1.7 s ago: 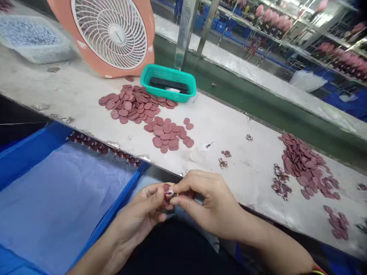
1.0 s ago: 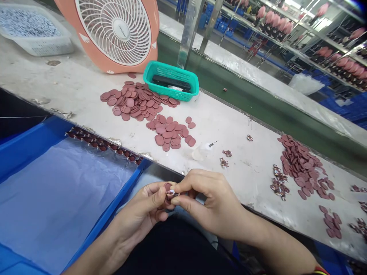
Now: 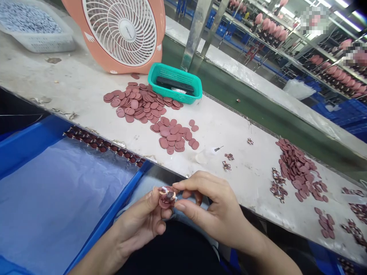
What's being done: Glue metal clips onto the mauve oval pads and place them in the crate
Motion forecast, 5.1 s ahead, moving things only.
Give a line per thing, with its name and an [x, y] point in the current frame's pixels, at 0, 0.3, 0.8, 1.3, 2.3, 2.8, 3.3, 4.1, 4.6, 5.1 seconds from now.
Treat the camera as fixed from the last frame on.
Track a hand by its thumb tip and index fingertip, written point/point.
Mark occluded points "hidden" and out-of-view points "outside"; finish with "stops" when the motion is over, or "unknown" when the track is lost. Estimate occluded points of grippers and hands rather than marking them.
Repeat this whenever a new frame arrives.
mauve oval pad with metal clip: [167, 197] [167, 198] [170, 180] [136, 180] hidden hidden hidden hidden hidden hidden
mauve oval pad: hidden hidden hidden hidden hidden hidden hidden [163, 159] [164, 168] [189, 193]
small bunch of metal clips: hidden hidden hidden hidden hidden hidden [201, 83] [218, 147] [226, 150] [231, 158]
left hand: [160, 188]/[169, 196] [161, 191]/[171, 195] [153, 186]/[157, 182] [137, 185]/[134, 186] unknown
right hand: [175, 204]/[171, 191] [171, 207]/[167, 195] [173, 190]/[170, 183] [141, 197]/[139, 188] [222, 166]/[220, 160] [222, 101]/[224, 99] [198, 80]/[200, 78] [225, 144]/[225, 140] [230, 146]/[229, 143] [196, 197]/[193, 197]

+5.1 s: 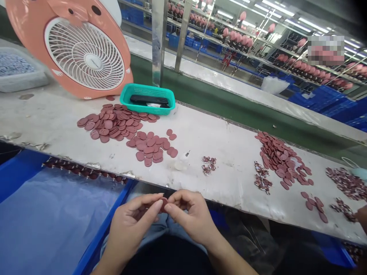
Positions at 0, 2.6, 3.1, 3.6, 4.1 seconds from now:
mauve oval pad: [163, 204] [165, 214] [165, 215] [164, 214] [164, 212]
translucent glue bottle: [180, 163] hidden [213, 231] [212, 229] [212, 224]
left hand: [162, 200]/[161, 196] [166, 209]/[168, 205] stops

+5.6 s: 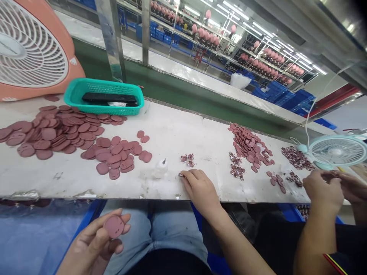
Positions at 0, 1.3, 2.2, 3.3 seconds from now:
mauve oval pad: [114, 226] [130, 238] [128, 238] [121, 245]
small metal clip: [181, 175] [134, 234] [128, 244] [127, 247]
left hand: [115, 220]/[119, 211] [127, 227]/[139, 235] [129, 230]/[141, 232] [118, 235]/[132, 238]
right hand: [183, 177]/[180, 175] [138, 236]/[131, 234] [133, 243]/[123, 245] [118, 274]/[114, 234]

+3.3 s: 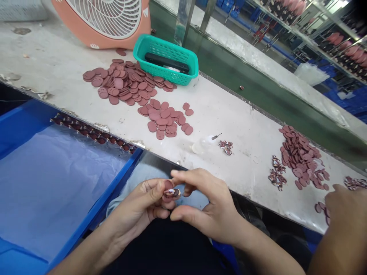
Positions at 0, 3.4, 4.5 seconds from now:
right hand: [170, 208]/[172, 178] [198, 66]/[201, 61] [192, 167]/[183, 169]

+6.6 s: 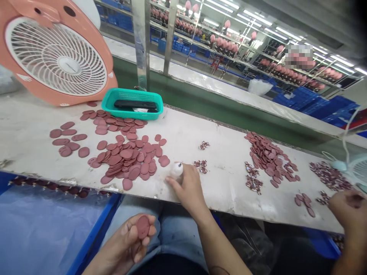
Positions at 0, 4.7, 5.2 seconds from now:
mauve oval pad: [142, 227] [146, 220] [151, 232]
small metal clip: hidden [213, 186] [161, 223]
left hand: [139, 221]/[152, 219] [149, 217]/[147, 206] [155, 228]/[156, 237]
right hand: [170, 177]/[178, 163] [211, 187]/[209, 185] [160, 230]/[157, 220]

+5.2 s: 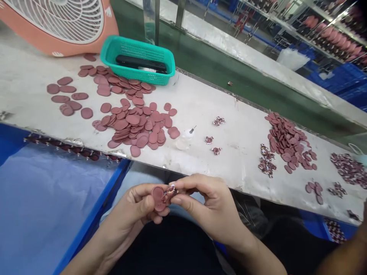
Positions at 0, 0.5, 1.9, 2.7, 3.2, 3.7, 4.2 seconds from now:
mauve oval pad: [159, 198] [157, 198] [155, 194] [147, 198] [137, 201] [139, 201] [141, 192]
small metal clip: [171, 191] [164, 197] [158, 200] [150, 204] [142, 194] [141, 198] [142, 194]
left hand: [163, 195]/[164, 203] [155, 195]/[164, 199] [157, 191]/[164, 192] [151, 198]/[156, 201] [130, 194]/[146, 190] [132, 196]/[143, 198] [138, 195]/[142, 190]
right hand: [170, 198]/[167, 188] [165, 202]/[162, 198] [162, 203]/[159, 202] [154, 208]/[149, 206] [153, 203]/[146, 190] [144, 204]/[137, 199] [145, 198]/[142, 199]

